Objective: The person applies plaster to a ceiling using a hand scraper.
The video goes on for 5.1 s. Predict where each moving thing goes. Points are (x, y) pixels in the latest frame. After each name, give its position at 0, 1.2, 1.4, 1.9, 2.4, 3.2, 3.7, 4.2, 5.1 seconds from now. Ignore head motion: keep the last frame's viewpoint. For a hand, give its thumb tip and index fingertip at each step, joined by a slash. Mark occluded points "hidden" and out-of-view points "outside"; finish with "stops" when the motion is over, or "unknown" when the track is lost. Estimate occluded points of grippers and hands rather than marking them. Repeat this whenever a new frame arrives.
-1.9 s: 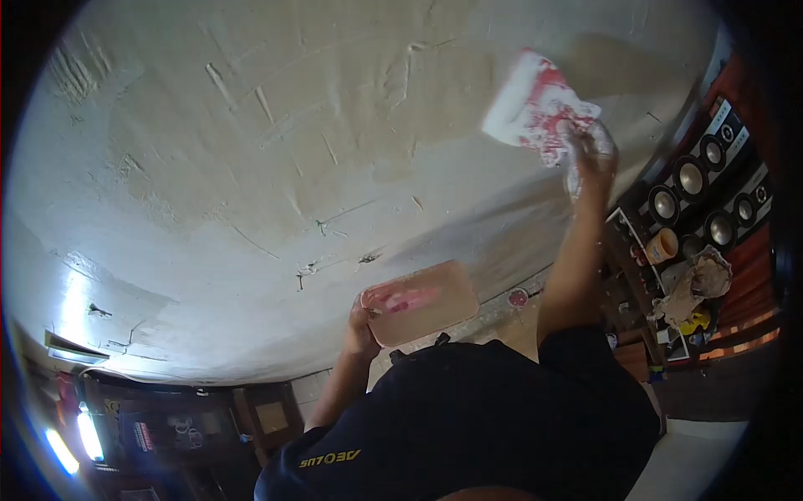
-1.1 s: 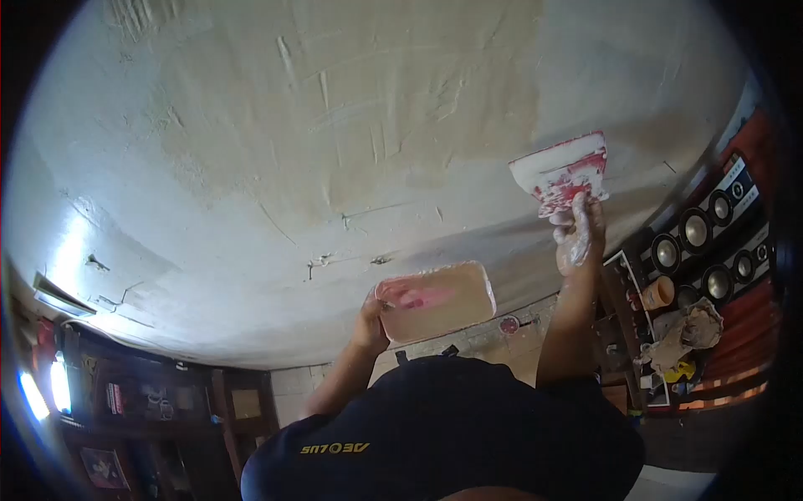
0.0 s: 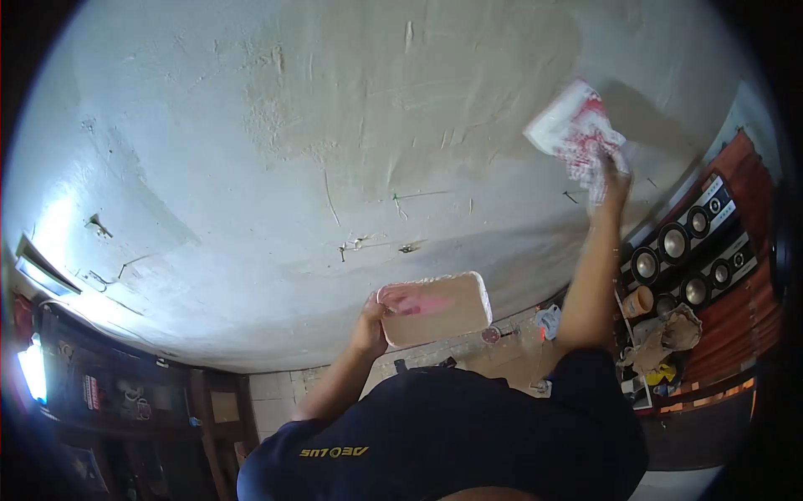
red plastic plaster scraper: (576, 130) (500, 278) (488, 282) (496, 272) (500, 242) (355, 32) (468, 61) (619, 107) (489, 71)
pink rectangular plaster tray: (434, 309) (457, 297) (448, 294) (451, 288) (446, 289) (441, 291) (442, 295) (428, 304) (427, 308)
left hand: (388, 307)/(404, 288) (417, 291)/(429, 271) (416, 289)/(426, 270) (426, 269)/(441, 258) (408, 284)/(418, 265) (394, 293)/(408, 272) (396, 292)/(411, 276) (377, 296)/(401, 282) (382, 302)/(398, 286)
right hand: (597, 144)/(598, 135) (514, 302)/(516, 285) (501, 323)/(518, 287) (516, 287)/(532, 267) (535, 253)/(517, 232) (395, 31)/(414, 35) (510, 84)/(504, 73) (637, 123)/(637, 117) (520, 97)/(522, 83)

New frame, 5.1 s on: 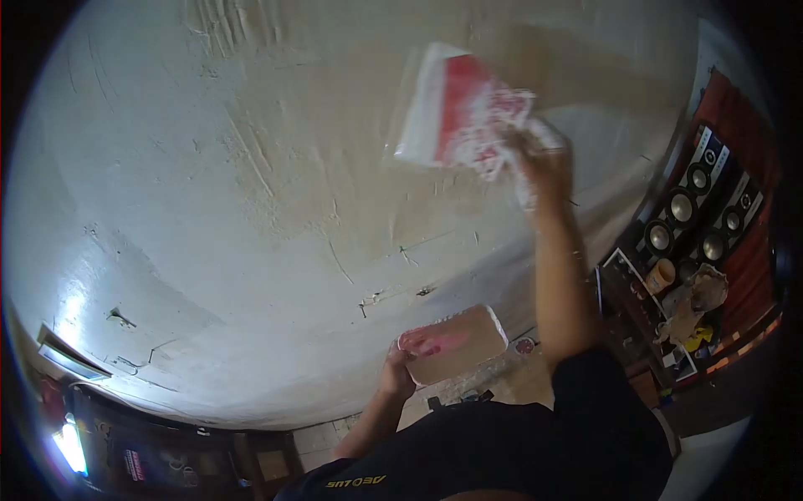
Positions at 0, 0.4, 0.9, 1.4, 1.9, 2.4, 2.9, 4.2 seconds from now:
red plastic plaster scraper: (460, 113) (568, 130) (363, 197) (375, 223) (568, 164) (367, 219) (406, 235) (525, 188)
pink rectangular plaster tray: (452, 346) (452, 351) (446, 357) stops
left hand: (407, 350)/(420, 331) (403, 352)/(422, 336) (407, 357)/(424, 340) (406, 360)/(421, 343) (403, 361)/(418, 345) (405, 362)/(423, 346) (404, 365)/(419, 350) (399, 366)/(413, 347)
right hand: (496, 134)/(495, 115) (582, 142)/(581, 136) (407, 199)/(415, 193) (426, 235)/(432, 226) (581, 176)/(581, 170) (414, 221)/(419, 221) (443, 253)/(451, 246) (537, 207)/(541, 195)

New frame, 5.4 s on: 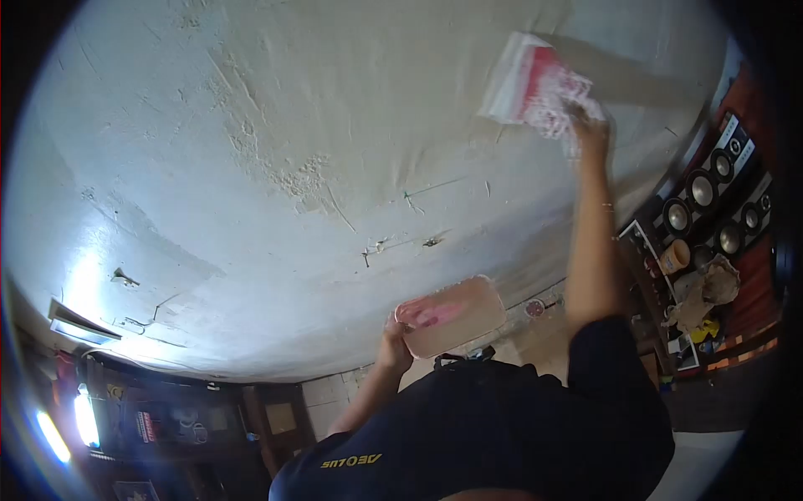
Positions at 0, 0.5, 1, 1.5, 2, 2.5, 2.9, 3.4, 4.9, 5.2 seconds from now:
red plastic plaster scraper: (536, 88) (337, 174) (617, 187) (570, 290) (575, 276) (615, 307) (573, 324) (590, 293) (547, 282) (579, 243)
pink rectangular plaster tray: (449, 317) (456, 313) (497, 289) (563, 253) (561, 249) (565, 265) (559, 286) (549, 277) (550, 266) (552, 263)
left hand: (401, 318)/(418, 300) (427, 306)/(442, 286) (458, 280)/(469, 267) (532, 230)/(541, 229) (537, 241)/(533, 232) (539, 256)/(540, 239) (544, 269)/(539, 249) (536, 259)/(530, 246) (524, 253)/(521, 238) (526, 247)/(526, 236)
right hand: (558, 106)/(559, 99) (389, 175)/(401, 173) (628, 213)/(633, 204) (574, 322)/(575, 313) (586, 294)/(586, 288) (634, 296)/(638, 291) (583, 312)/(583, 317) (607, 286)/(607, 285) (566, 286)/(565, 281) (591, 255)/(592, 250)

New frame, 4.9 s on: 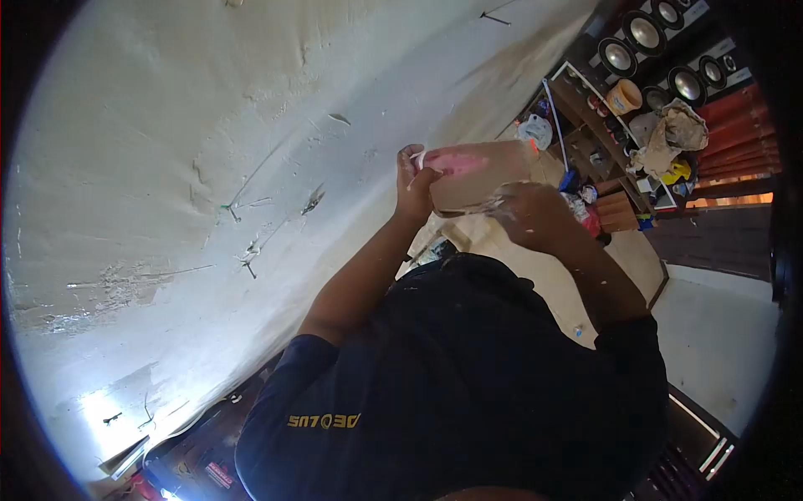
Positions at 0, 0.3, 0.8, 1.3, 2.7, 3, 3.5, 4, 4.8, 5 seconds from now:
red plastic plaster scraper: (474, 210) (508, 151) (486, 180) (469, 166) (424, 238) (410, 241) (413, 225) (450, 206) (448, 240) (473, 217)
pink rectangular plaster tray: (476, 175) (477, 173) (475, 182) (464, 180) (427, 236) (422, 244) (420, 233) (437, 231) (435, 218) (437, 219)
left hand: (433, 172)/(424, 148) (432, 165)/(429, 145) (432, 166)/(441, 148) (420, 163)/(438, 150) (379, 215)/(400, 195) (377, 216)/(403, 198) (382, 213)/(408, 193) (384, 219)/(404, 197) (379, 209)/(393, 187) (380, 211)/(394, 187)
right hand: (503, 211)/(501, 203) (532, 167)/(530, 158) (517, 196)/(513, 182) (501, 189)/(499, 174) (457, 242)/(455, 229) (444, 250)/(437, 237) (453, 238)/(443, 224) (479, 222)/(473, 206) (481, 240)/(480, 225) (511, 226)/(511, 206)

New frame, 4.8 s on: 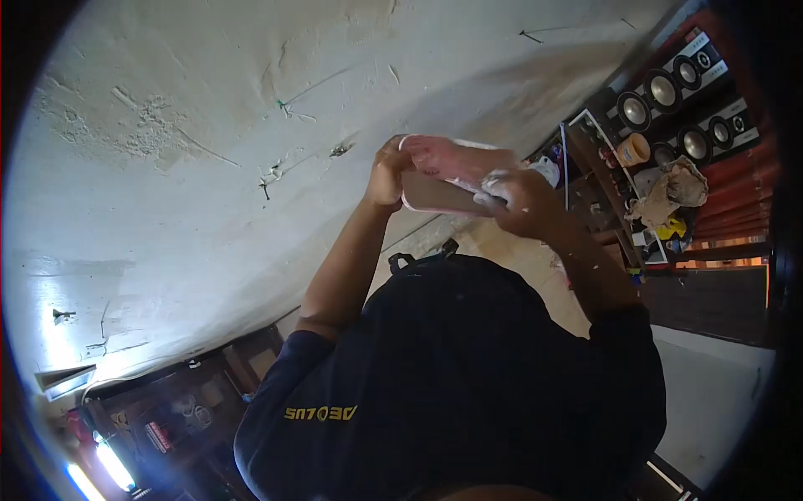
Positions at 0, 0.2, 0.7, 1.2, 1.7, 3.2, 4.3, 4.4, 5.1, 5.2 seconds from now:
red plastic plaster scraper: (467, 188) (495, 160) (480, 181) (526, 138) (542, 137) outside outside outside outside outside
pink rectangular plaster tray: (455, 175) (457, 177) (461, 163) (464, 138) (481, 139) (473, 147) (443, 177) (440, 175) (439, 188) (440, 189)
left hand: (408, 157)/(424, 141) (408, 159)/(425, 142) (410, 147)/(432, 127) (407, 108)/(434, 92) (428, 108)/(455, 96) (413, 145)/(428, 116) (382, 175)/(403, 149) (379, 177)/(399, 150) (376, 192)/(397, 165) (375, 192)/(395, 165)
right hand: (497, 190)/(497, 180) (527, 170)/(528, 157) (513, 179)/(510, 168) (595, 152)/(576, 124) (589, 158)/(588, 146) (604, 1)/outside outside outside outside outside

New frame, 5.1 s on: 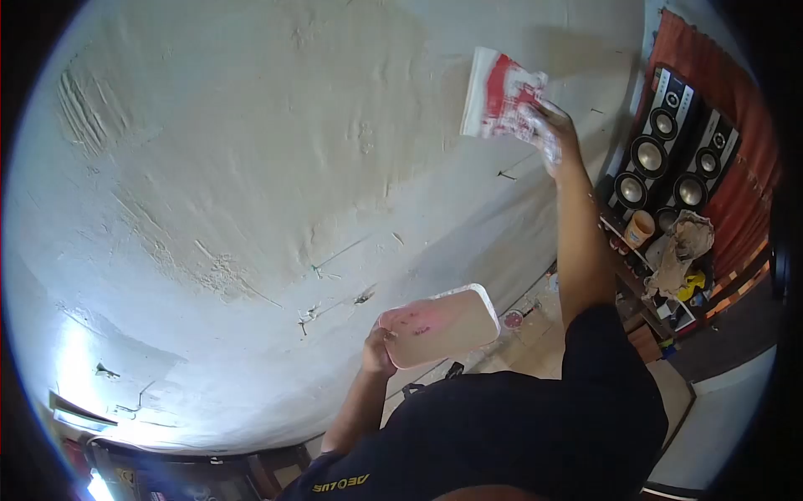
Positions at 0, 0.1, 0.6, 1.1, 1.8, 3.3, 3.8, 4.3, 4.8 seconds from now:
red plastic plaster scraper: (502, 98) (456, 95) (484, 129) (506, 137) (450, 87) (556, 121) (508, 234) (458, 240) (464, 192)
pink rectangular plaster tray: (438, 326) (439, 326) (431, 333) (426, 341) (433, 335) (426, 332) (438, 322) (426, 333) (410, 345)
left hand: (388, 332)/(405, 310) (388, 332)/(404, 310) (383, 342)/(398, 319) (379, 349)/(395, 328) (386, 344)/(399, 322) (379, 337)/(395, 320) (391, 325)/(408, 307) (380, 342)/(394, 322) (368, 354)/(381, 334)
right hand: (527, 108)/(521, 100) (490, 98)/(489, 90) (509, 138)/(507, 128) (530, 149)/(526, 141) (488, 91)/(489, 81) (571, 136)/(567, 133) (541, 250)/(522, 235) (485, 245)/(489, 228) (484, 195)/(488, 187)

